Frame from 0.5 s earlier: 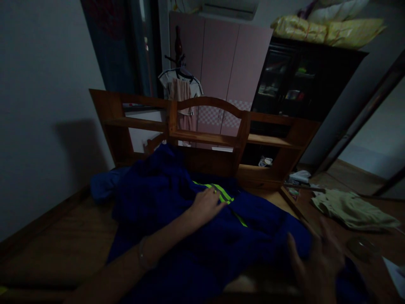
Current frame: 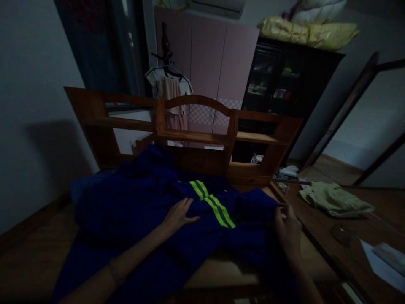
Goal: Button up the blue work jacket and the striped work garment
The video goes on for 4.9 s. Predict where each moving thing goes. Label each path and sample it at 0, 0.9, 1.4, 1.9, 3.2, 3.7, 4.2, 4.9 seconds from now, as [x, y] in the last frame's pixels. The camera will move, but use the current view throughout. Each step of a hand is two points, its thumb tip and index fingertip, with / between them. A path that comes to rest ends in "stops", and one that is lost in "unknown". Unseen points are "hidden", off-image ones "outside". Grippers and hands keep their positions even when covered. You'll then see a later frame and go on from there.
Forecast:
dark blue work jacket with neon stripes: [187, 223] [184, 218] [182, 214] stops
left hand: [199, 217]/[195, 202] [207, 201]/[206, 198] [205, 204]/[203, 199] [205, 202]/[204, 202] [208, 200]/[209, 199] stops
right hand: [276, 209]/[275, 208] [215, 199]/[214, 196] [219, 191]/[219, 196] [210, 205]/[211, 203] [212, 201]/[213, 199] [212, 201]/[215, 201] [212, 200]/[213, 198] [212, 198]/[211, 196]

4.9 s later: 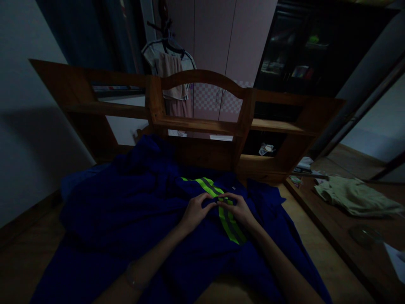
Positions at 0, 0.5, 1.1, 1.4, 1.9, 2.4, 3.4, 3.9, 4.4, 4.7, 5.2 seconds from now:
dark blue work jacket with neon stripes: [184, 220] [185, 220] [186, 220] [188, 220] [190, 223] [199, 221] [189, 220] stops
left hand: [216, 203]/[215, 200] [215, 204]/[216, 202] [215, 204]/[216, 201] [215, 206]/[214, 199] [199, 211]/[203, 202] [217, 204]/[218, 201] stops
right hand: [221, 202]/[219, 198] [221, 202]/[220, 200] [220, 206]/[218, 206] [244, 193]/[242, 192] [228, 209]/[222, 188] [227, 206]/[226, 202] [220, 206]/[220, 204] [219, 208]/[220, 202] [220, 205]/[220, 199] stops

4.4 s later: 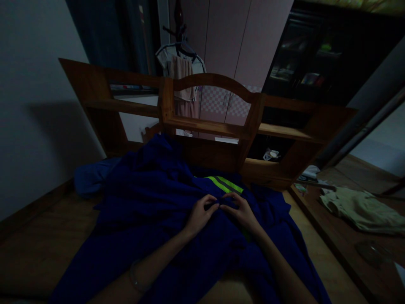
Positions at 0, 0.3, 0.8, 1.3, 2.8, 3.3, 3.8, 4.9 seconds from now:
dark blue work jacket with neon stripes: [191, 216] [191, 217] [192, 217] [191, 217] [189, 225] [190, 230] [191, 229] [205, 218]
left hand: [218, 204]/[219, 202] [219, 204]/[219, 202] [219, 205]/[219, 203] [219, 205]/[219, 203] [218, 207]/[219, 204] [196, 220]/[194, 214] [190, 213]/[189, 206] [208, 204]/[208, 206]

